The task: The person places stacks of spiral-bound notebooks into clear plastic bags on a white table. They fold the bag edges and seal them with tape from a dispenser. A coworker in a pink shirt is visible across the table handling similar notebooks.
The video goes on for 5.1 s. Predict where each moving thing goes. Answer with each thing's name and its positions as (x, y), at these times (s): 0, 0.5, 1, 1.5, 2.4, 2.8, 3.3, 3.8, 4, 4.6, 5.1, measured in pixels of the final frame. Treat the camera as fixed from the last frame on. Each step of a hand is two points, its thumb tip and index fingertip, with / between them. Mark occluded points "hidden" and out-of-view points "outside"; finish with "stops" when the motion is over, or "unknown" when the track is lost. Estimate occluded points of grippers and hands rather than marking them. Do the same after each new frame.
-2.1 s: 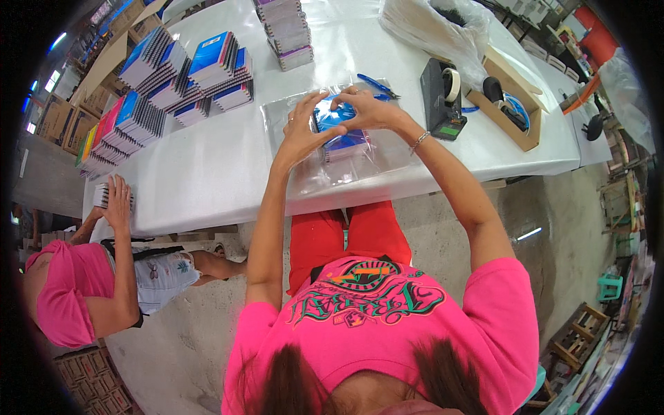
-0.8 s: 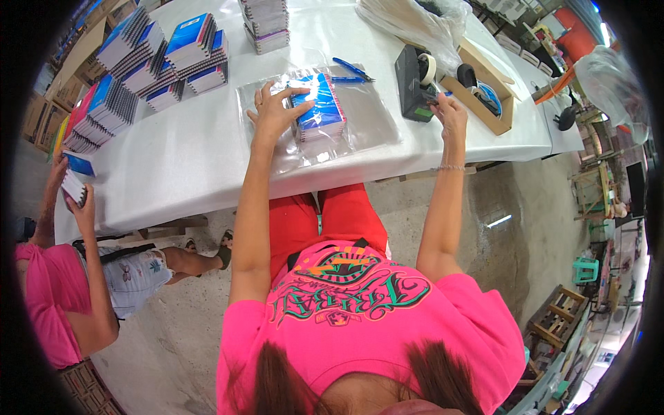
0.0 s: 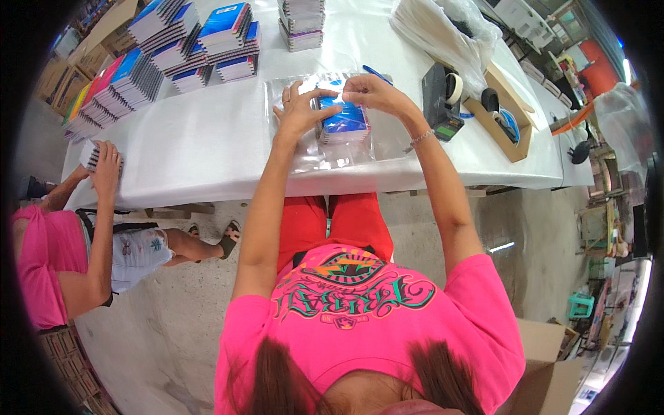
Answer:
stack of blue spiral notebooks: (342, 114) (343, 112) (344, 111) (353, 95) (348, 118) (348, 97) (344, 104) stops
clear plastic wrapper: (343, 128) (346, 125) (345, 125) (353, 98) (348, 118) (348, 97) (344, 104) stops
left hand: (341, 114)/(331, 95) (334, 118)/(324, 95) (327, 93)/(314, 98) (343, 100)/(310, 59) (335, 94)/(312, 54) (350, 106)/(324, 77) (349, 111)/(311, 76) (342, 107)/(336, 87) (350, 105)/(341, 84) (340, 95)/(338, 87) (332, 80)/(319, 56)
right hand: (343, 97)/(349, 102) (330, 108)/(348, 104) (353, 86)/(359, 93) (356, 105)/(369, 61) (380, 100)/(393, 56) (348, 113)/(358, 79) (355, 115)/(377, 77) (350, 108)/(353, 83) (357, 105)/(364, 79) (355, 94)/(349, 85) (351, 85)/(346, 65)

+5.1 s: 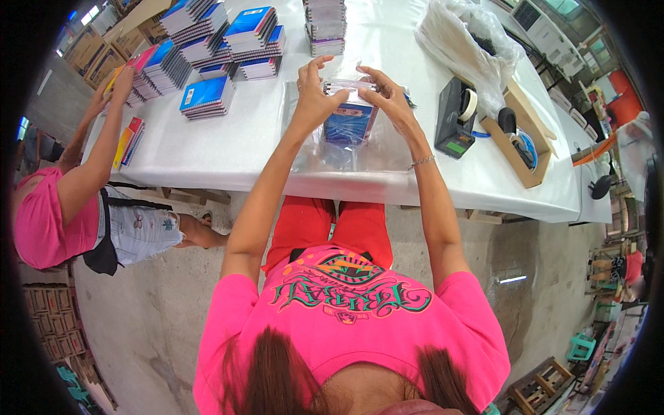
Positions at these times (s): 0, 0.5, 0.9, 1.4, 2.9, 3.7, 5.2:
strip of clear tape: hidden hidden hidden hidden hidden (471, 132) (359, 112)
left hand: (344, 86)/(333, 62) (358, 94)/(357, 76) (359, 93)/(359, 78) (357, 89)/(360, 80) (346, 110)/(351, 102) (352, 110)/(356, 103) (344, 118)/(360, 92)
right hand: (362, 91)/(361, 72) (362, 88)/(362, 71) (368, 60)/(363, 49) (363, 91)/(359, 81) (417, 117)/(426, 103) (476, 139)/(471, 146) (362, 108)/(366, 123)

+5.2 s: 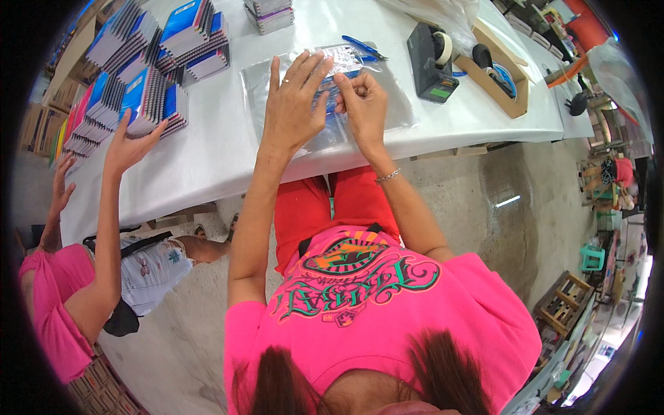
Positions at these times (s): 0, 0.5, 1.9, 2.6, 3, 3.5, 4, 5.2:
stack of blue spiral notebooks: (334, 91) (333, 85) (328, 94) (328, 94) (328, 94) (312, 92) (320, 87) (322, 93)
clear plastic wrapper: (334, 85) (331, 80) (328, 90) (328, 90) (328, 90) (303, 85) (319, 83) (321, 86)
strip of clear tape: (335, 81) (339, 96) hidden hidden hidden hidden hidden hidden
left hand: (320, 92)/(333, 59) (343, 82)/(333, 49) (311, 24)/(298, 13) (295, 85)/(269, 58) (326, 96)/(287, 62) (278, 102)/(279, 78) (320, 91)/(282, 58) (315, 73)/(308, 59)
right hand: (338, 76)/(345, 90) (341, 97)/(361, 105) (344, 30)/(344, 13) (366, 87)/(378, 41) (343, 110)/(359, 58) (324, 122)/(334, 61) (324, 114)/(340, 67) (329, 67)/(331, 53)

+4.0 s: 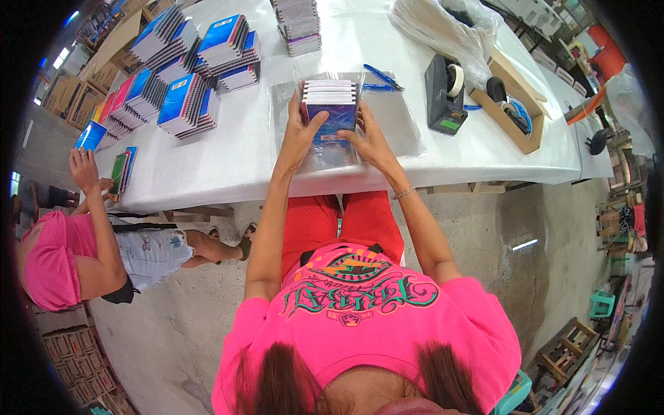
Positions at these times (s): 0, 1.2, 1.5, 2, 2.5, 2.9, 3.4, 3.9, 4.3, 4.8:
strip of clear tape: hidden hidden hidden hidden hidden hidden (463, 99) (450, 129) (339, 100) (336, 98)
left hand: (330, 114)/(301, 80) (326, 96)/(321, 83) (322, 81)/(311, 59) (324, 87)/(326, 84) (327, 112)/(329, 96) (328, 111)/(330, 100) (332, 108)/(332, 98) (330, 112)/(329, 103) (331, 111)/(327, 106) (331, 118)/(336, 89)
right hand: (335, 136)/(353, 93) (340, 92)/(344, 79) (341, 87)/(332, 78) (340, 97)/(333, 83) (339, 111)/(336, 97) (458, 99)/(464, 99) (465, 103)/(464, 110) (451, 132)/(449, 136) (344, 96)/(348, 111) (338, 100)/(348, 115)

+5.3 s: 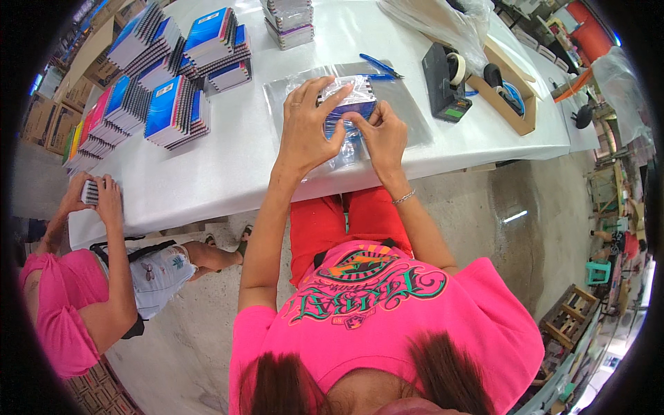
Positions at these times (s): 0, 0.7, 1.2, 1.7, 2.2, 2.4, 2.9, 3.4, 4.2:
stack of blue spiral notebooks: (348, 106) (344, 112) outside outside outside outside outside hidden hidden
clear plastic wrapper: (348, 104) (344, 109) outside outside outside outside outside hidden hidden
stack of blue spiral notebooks: (211, 35) (211, 35) (211, 35) (211, 35) (210, 35) (206, 38) (228, 24) (345, 85) (349, 114)
left hand: (340, 122)/(349, 88) (302, 141)/(270, 117) (291, 150)/(271, 134) (292, 151)/(275, 135) (294, 149)/(278, 133) (291, 149)/(274, 135) (285, 145)/(267, 131) (340, 103)/(299, 68) (349, 136)/(316, 99)
right hand: (346, 117)/(374, 123) (342, 104)/(334, 72) outside outside (207, 31)/(240, 11) (205, 34)/(246, 18) (240, 8)/(242, 14) (358, 106)/(373, 61) (360, 138)/(355, 93)

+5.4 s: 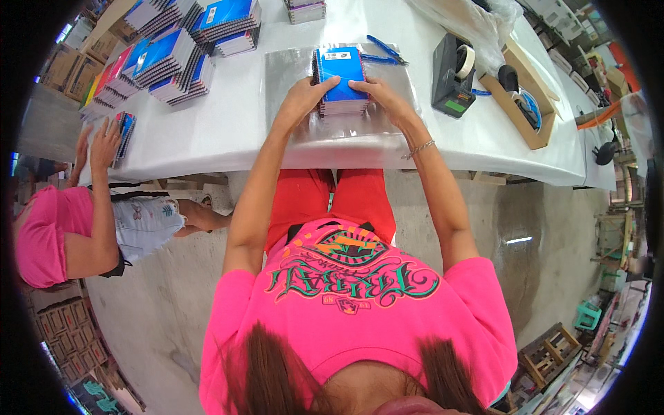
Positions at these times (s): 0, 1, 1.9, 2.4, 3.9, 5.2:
clear plastic wrapper: (340, 93) (335, 97) (339, 95) (343, 96) (354, 97) (341, 89)
left hand: (335, 80)/(324, 89) (290, 104)/(269, 92) (292, 93)/(280, 86) (289, 88)/(284, 84) (377, 44)/(380, 40) (294, 84)/(279, 80)
right hand: (350, 84)/(348, 86) (387, 102)/(402, 89) (408, 77)/(417, 74) (394, 67)/(391, 71) (381, 72)/(380, 60) (399, 68)/(395, 69)

